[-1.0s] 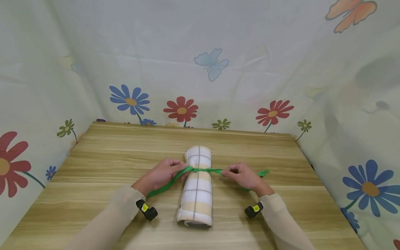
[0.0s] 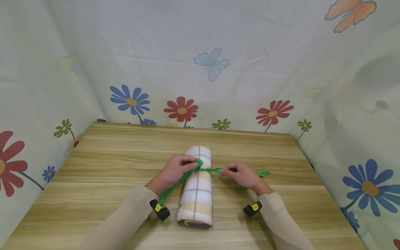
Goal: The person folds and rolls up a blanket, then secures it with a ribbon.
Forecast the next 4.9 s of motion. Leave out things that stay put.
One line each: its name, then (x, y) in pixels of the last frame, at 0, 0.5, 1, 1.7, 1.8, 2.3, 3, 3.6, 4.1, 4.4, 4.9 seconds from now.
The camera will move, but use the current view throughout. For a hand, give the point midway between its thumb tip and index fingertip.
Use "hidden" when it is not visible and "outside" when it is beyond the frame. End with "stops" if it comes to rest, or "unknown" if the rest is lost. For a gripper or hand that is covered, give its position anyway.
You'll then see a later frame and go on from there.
right hand: (218, 173) (217, 173) (216, 174) (216, 174) (216, 174) (216, 175) (216, 174) (227, 175) (240, 176) (253, 166) (230, 131)

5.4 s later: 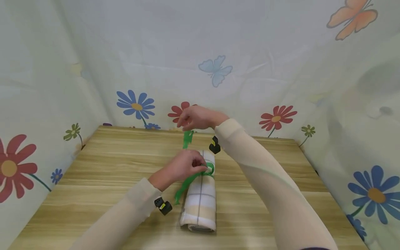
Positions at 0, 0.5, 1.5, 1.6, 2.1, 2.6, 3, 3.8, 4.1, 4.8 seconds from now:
green ribbon: (204, 172) (204, 172) (199, 173) (199, 173) (194, 175) (195, 174) (199, 172) stops
left hand: (203, 168) (203, 168) (200, 167) (201, 167) (201, 166) (199, 163) (185, 162) (185, 174) (184, 175) (184, 168)
right hand: (179, 129) (188, 133) (199, 170) (198, 170) (196, 168) (197, 167) (201, 167) (204, 163) stops

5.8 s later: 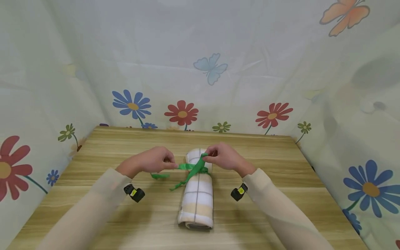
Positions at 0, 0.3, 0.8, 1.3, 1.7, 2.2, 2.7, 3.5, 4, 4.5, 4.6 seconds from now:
left hand: (172, 168) (177, 173) (201, 176) (222, 181) (231, 183) (233, 207) (224, 204) (194, 158) (197, 157) (194, 156) (193, 156)

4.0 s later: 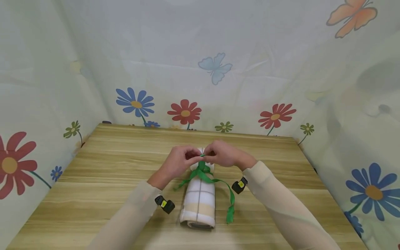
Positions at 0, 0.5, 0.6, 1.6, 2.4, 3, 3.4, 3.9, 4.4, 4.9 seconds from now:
left hand: (199, 157) (196, 156) (195, 156) (194, 157) (193, 158) (192, 158) (191, 158) (190, 159) (188, 163) (185, 167)
right hand: (199, 161) (201, 161) (202, 161) (200, 170) (202, 168) (201, 171) (200, 170) (200, 171) (203, 166) (205, 163)

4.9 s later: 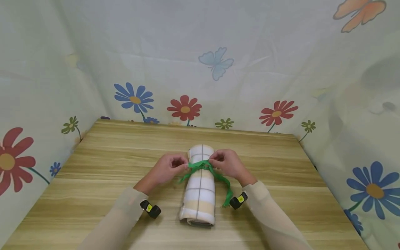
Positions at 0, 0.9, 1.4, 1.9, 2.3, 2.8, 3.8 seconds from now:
left hand: (185, 165) (179, 167) (178, 164) (175, 163) (172, 164) (169, 165) unknown
right hand: (205, 161) (211, 159) (209, 164) (215, 162) (219, 163) (223, 167) unknown

